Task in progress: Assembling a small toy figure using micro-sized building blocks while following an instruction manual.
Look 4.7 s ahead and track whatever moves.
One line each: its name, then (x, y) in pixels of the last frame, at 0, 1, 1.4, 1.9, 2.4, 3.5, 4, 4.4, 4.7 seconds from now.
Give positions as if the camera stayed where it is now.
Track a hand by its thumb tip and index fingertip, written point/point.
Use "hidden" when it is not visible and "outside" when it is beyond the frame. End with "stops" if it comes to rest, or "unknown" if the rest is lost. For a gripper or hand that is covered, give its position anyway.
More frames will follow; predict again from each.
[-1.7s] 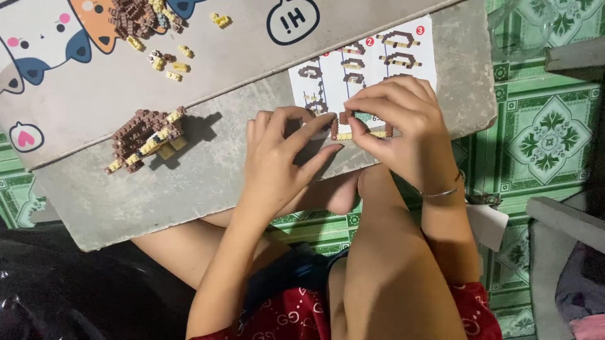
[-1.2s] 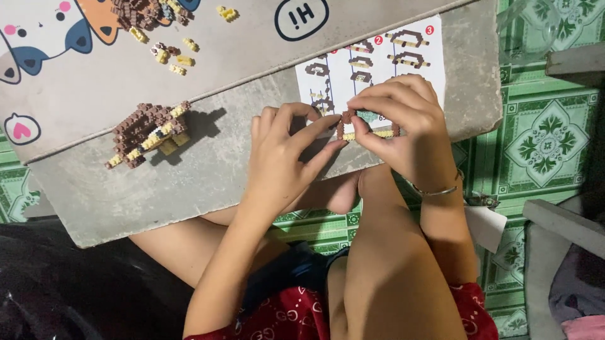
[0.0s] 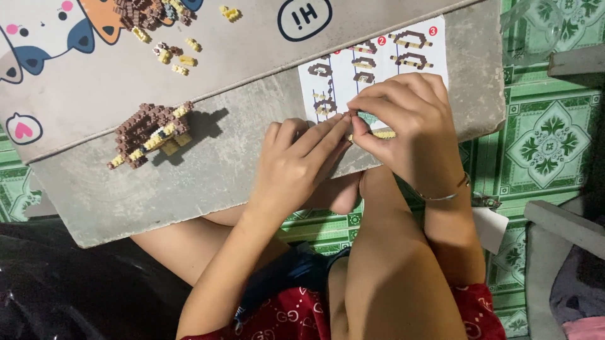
brown and yellow block frame: (372, 135) (348, 136) (368, 136) (368, 136) (367, 136) (369, 134) stops
left hand: (342, 139)/(346, 120) (342, 143)/(338, 117) (342, 143)/(337, 116) (341, 143)/(338, 117) (342, 143)/(338, 114) (338, 145)/(341, 125) (339, 141)/(339, 125) (341, 142)/(340, 125) (350, 144)/(347, 105)
right hand: (354, 112)/(351, 106) (348, 114)/(349, 107) (350, 126)/(348, 114) (350, 126)/(348, 112) (349, 123)/(347, 112) (347, 113)/(344, 109) (354, 104)/(345, 104) (436, 82)/(424, 75) (440, 89)/(424, 82)

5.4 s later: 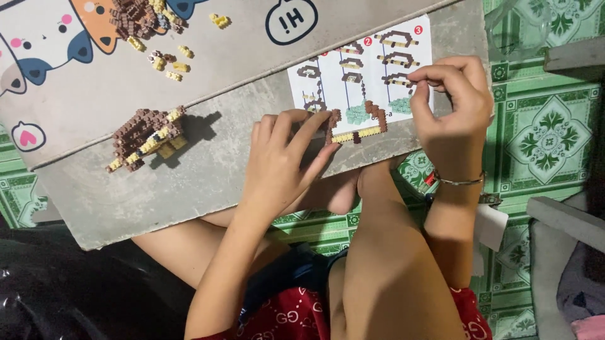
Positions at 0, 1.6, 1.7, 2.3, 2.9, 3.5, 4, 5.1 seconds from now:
brown micro brick: hidden hidden hidden hidden (360, 71) (348, 113) stops
left hand: (333, 143)/(326, 113) (219, 1)/outside (225, 4)/outside (344, 78)/(356, 68) (349, 149)/(335, 99) (346, 150)/(339, 113) stops
right hand: (425, 84)/(411, 78) (431, 81)/(415, 77) (431, 82)/(416, 77) (430, 83)/(416, 79) (368, 74)/(360, 60) (349, 117)/(346, 110) (349, 117)/(347, 116) (393, 85)/(393, 75)

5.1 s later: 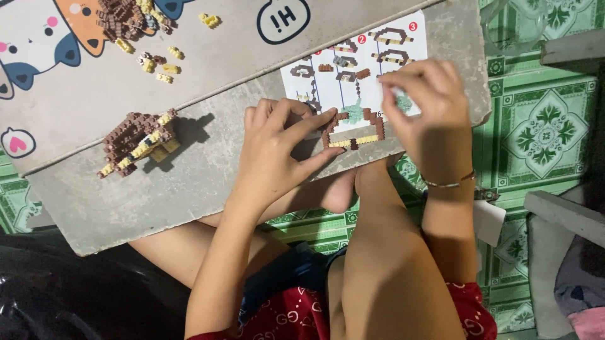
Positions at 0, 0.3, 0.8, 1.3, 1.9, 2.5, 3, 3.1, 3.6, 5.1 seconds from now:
brown and yellow block frame: (354, 139) (354, 140) (352, 140) (353, 139) (352, 139) (347, 142) (353, 140) (353, 140) (353, 140) (369, 139)
brown micro brick: (363, 75) (361, 74) (353, 114) (353, 115) (352, 114) (352, 115) (352, 116) (352, 116) (352, 116) hidden
left hand: (341, 150)/(333, 113) (341, 149)/(333, 112) (340, 149)/(331, 113) (341, 150)/(331, 113) (340, 149)/(330, 114) (340, 150)/(333, 115) (339, 159)/(327, 109) (313, 144)/(302, 111) (168, 37)/(159, 28) (364, 121)/(366, 108)
right hand: (387, 84)/(388, 74) (364, 79)/(365, 63) (354, 117)/(350, 107) (353, 117)/(351, 109) (353, 118)/(351, 108) (353, 117)/(354, 117) (399, 92)/(385, 86) (398, 89)/(386, 84) (403, 85)/(393, 80) (378, 129)/(376, 106)

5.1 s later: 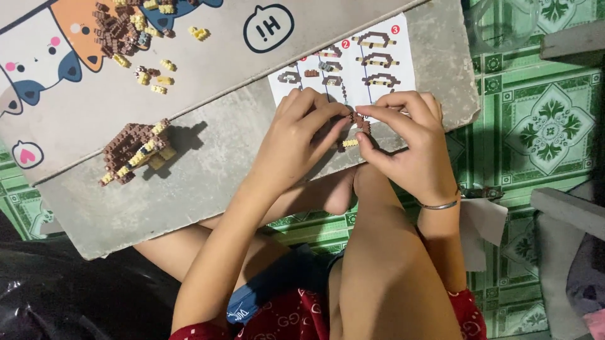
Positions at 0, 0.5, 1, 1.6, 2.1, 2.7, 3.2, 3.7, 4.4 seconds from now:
brown and yellow block frame: (353, 140) (354, 141) (354, 142) hidden hidden (340, 140) stops
tiny square brown brick: (353, 113) (354, 113) hidden hidden (356, 121) (380, 94) (365, 101) (339, 116) (337, 116)
left hand: (346, 123)/(348, 110) (349, 122)/(349, 111) (327, 122)/(340, 121) (349, 111)/(355, 119) (353, 134)/(353, 119) (347, 153)/(335, 112) (342, 153)/(331, 112) stops
right hand: (362, 129)/(358, 107) (362, 129)/(358, 110) (370, 132)/(363, 115) (360, 135)/(366, 121) (361, 126)/(359, 113) (383, 98)/(387, 89) (367, 105)/(370, 92) (346, 117)/(343, 110) (347, 115)/(342, 110)

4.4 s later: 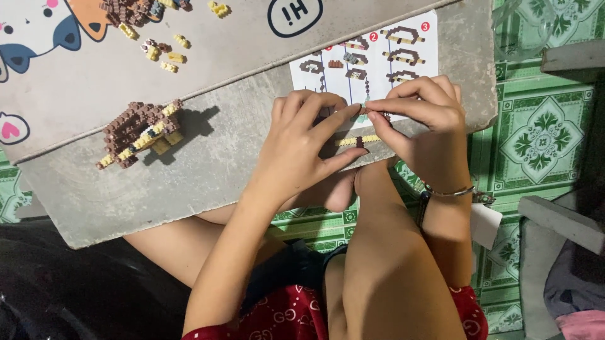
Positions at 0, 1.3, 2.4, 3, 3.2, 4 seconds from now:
brown and yellow block frame: (359, 137) (361, 136) (368, 139) (384, 121) stops
yellow micro brick: (220, 9) (220, 9) (220, 9) (220, 9) (251, 36) (370, 140)
left hand: (365, 150)/(355, 106) (364, 147)/(362, 111) (365, 148)/(363, 112) (253, 76)/(245, 45) (221, 19)/(216, 13) (373, 148)/(367, 124)
right hand: (371, 111)/(367, 105) (378, 115)/(374, 103) (401, 113)/(390, 97) (393, 55)/(383, 49) (402, 75)/(399, 56) (380, 142)/(383, 131)

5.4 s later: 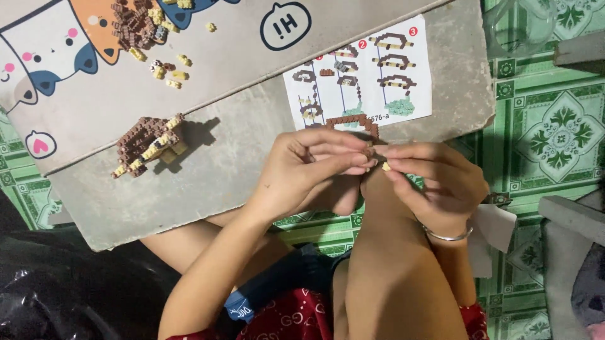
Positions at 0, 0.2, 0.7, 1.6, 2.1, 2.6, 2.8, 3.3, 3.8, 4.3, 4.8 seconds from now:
brown and yellow block frame: (352, 127) (352, 127) (352, 127) (352, 127) (360, 142) (354, 143) (353, 143) (353, 144) (352, 143) (343, 143) (343, 143)
yellow micro brick: (386, 166) (384, 162) (376, 165) (381, 172) (397, 130) (381, 135) stops
tiny brown brick: (372, 161) (373, 162) (370, 165) (375, 173) hidden hidden hidden hidden hidden (387, 134) (387, 134)
left hand: (358, 163)/(365, 147) (362, 167)/(366, 155) (360, 165)/(358, 160) (373, 177)/(372, 150) (365, 157)/(363, 127) (360, 153)/(363, 127) (360, 153)/(363, 127) (361, 154)/(361, 128) (360, 158)/(359, 127) (184, 69)/(175, 56) (161, 68)/(163, 55)
right hand: (387, 165)/(394, 166) (386, 161)/(391, 163) (382, 166)/(387, 166) (383, 180)/(383, 164) (389, 138)/(406, 126) (386, 138)/(384, 129) (382, 139)/(381, 130) (381, 140)/(379, 131) (381, 139)/(378, 136) (392, 142)/(391, 114) (395, 138)/(393, 120)

